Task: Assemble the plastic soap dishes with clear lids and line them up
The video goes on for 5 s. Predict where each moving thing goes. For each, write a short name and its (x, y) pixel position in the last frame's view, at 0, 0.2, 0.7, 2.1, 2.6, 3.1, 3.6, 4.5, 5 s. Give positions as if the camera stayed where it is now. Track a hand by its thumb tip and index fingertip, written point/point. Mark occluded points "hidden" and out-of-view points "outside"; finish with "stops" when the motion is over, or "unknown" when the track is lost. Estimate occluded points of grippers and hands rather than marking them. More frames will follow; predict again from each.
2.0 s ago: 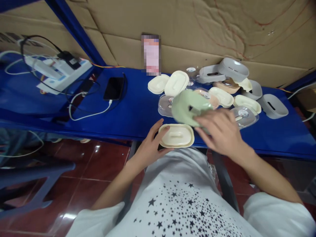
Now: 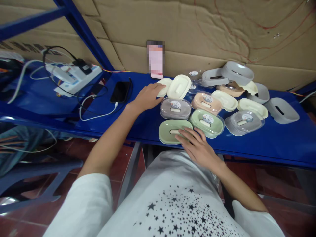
green slotted soap dish: (175, 132) (176, 133) (169, 124) (156, 115) stops
cream soap dish base: (164, 87) (164, 88) (136, 113) (176, 135) hidden hidden hidden hidden hidden
gray slotted soap dish: (215, 77) (215, 77) (215, 77) (205, 91) (177, 135) (177, 136) (177, 136) (174, 136) (164, 137)
clear lid with sticker: (195, 75) (195, 75) (195, 75) (195, 75) (195, 75) (191, 77) (195, 71) (174, 134) (165, 134)
left hand: (163, 99)/(166, 87) (161, 97)/(165, 88) (132, 129)/(134, 125) (167, 147)/(169, 130) (167, 150)/(167, 128) (169, 150)/(171, 135) (169, 151)/(169, 130) (170, 152)/(165, 126) (155, 148)/(153, 130)
right hand: (185, 144)/(175, 137) (185, 144)/(175, 138) (179, 138)/(166, 127) (210, 105)/(210, 93) (185, 147)/(173, 144) (196, 90)/(191, 83) (197, 80)/(195, 67) (182, 149)/(175, 136) (217, 144)/(216, 131)

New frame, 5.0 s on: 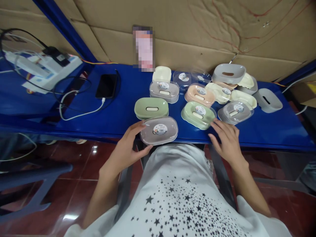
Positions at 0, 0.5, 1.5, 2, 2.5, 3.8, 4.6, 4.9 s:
gray slotted soap dish: (159, 132) (181, 134) (182, 123) (172, 115) (172, 113) (161, 111) stops
clear lid with sticker: (159, 129) (183, 132) (185, 119) (174, 111) (173, 110) (162, 108) stops
green soap dish with clear lid: (198, 115) (170, 93) stops
gray soap dish with clear lid: (236, 112) (236, 112) (230, 116) (220, 118) (220, 118) (197, 112) (197, 109) (197, 109)
clear lid with sticker: (222, 92) (222, 92) (222, 92) (225, 91) (222, 90) (247, 118) stops
cream soap dish base: (218, 93) (218, 93) (218, 93) (218, 93) (218, 93) (222, 93) (190, 134) (188, 132)
gray slotted soap dish: (229, 74) (229, 74) (229, 74) (229, 74) (229, 74) (229, 74) (226, 74) (227, 81)
left hand: (150, 144)/(147, 126) (172, 147)/(173, 128) (176, 134)/(176, 117) (167, 126)/(171, 116) (168, 122)/(171, 111) (192, 123)/(197, 120) (179, 142)/(184, 141) (180, 144)/(183, 137)
right hand: (211, 135)/(210, 122) (202, 134)/(197, 119) (224, 125)/(231, 111) (222, 96)/(222, 86) (220, 97)/(223, 83) (221, 101)/(221, 100) (230, 78)/(229, 77) (223, 97)/(225, 86)

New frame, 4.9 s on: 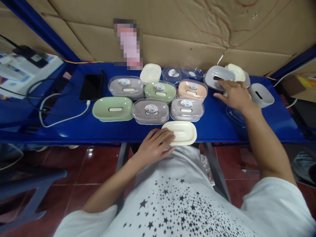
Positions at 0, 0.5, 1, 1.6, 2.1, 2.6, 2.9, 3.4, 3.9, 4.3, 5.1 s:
clear lid with sticker: (236, 117) (236, 117) (236, 117) (239, 115) (183, 132) (181, 131) (182, 131) (220, 121) (217, 97) stops
gray slotted soap dish: (219, 78) (228, 81) (180, 131) (181, 133) (181, 134) (180, 133) (181, 133) (219, 123) (215, 100) stops
cream soap dish base: (235, 98) (235, 98) (235, 98) (235, 98) (235, 98) (235, 98) (235, 98) (235, 98) (240, 96) (239, 119) (184, 135)
left hand: (172, 145)/(175, 138) (172, 146)/(173, 135) (171, 145)/(170, 130) (171, 145)/(174, 135) (173, 147)/(168, 126) (173, 146)/(172, 128) (173, 146)/(174, 129) (171, 143)/(174, 130) (170, 142)/(174, 135) (170, 142)/(174, 135) (173, 147)/(176, 137)
right hand: (215, 95)/(217, 83) (218, 102)/(225, 87) (188, 145)/(175, 135) (238, 123)/(246, 111) (188, 149)/(186, 132) (187, 146)/(185, 129) (189, 147)/(187, 130) (225, 133)/(231, 117) (236, 107)/(243, 97) (239, 119)/(240, 114) (248, 96)/(260, 90)

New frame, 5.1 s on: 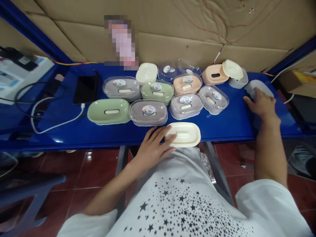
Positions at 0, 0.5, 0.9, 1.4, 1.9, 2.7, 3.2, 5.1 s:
cream soap dish base: (183, 135) (170, 135) hidden hidden hidden hidden hidden hidden
gray slotted soap dish: (259, 90) (192, 133) (179, 131) (238, 112) (241, 107) stops
cream soap dish base: (233, 69) (233, 69) (233, 69) (233, 69) (235, 64) (178, 133) (176, 133) hidden
peach slotted soap dish: (215, 74) (215, 74) (215, 74) (215, 74) (215, 74) (216, 75) (194, 116) (181, 132)
left hand: (173, 147)/(175, 137) (172, 147)/(169, 126) (171, 146)/(170, 130) (168, 143)/(171, 131) (168, 143)/(171, 133) (168, 146)/(171, 138) (169, 145)/(168, 128) (168, 145)/(170, 133)
right hand: (246, 92)/(258, 86) (193, 150)/(185, 141) (181, 146)/(172, 140) (237, 118)/(234, 112) (236, 69)/(239, 70) (222, 75)/(224, 71) (207, 131)/(202, 125) unknown

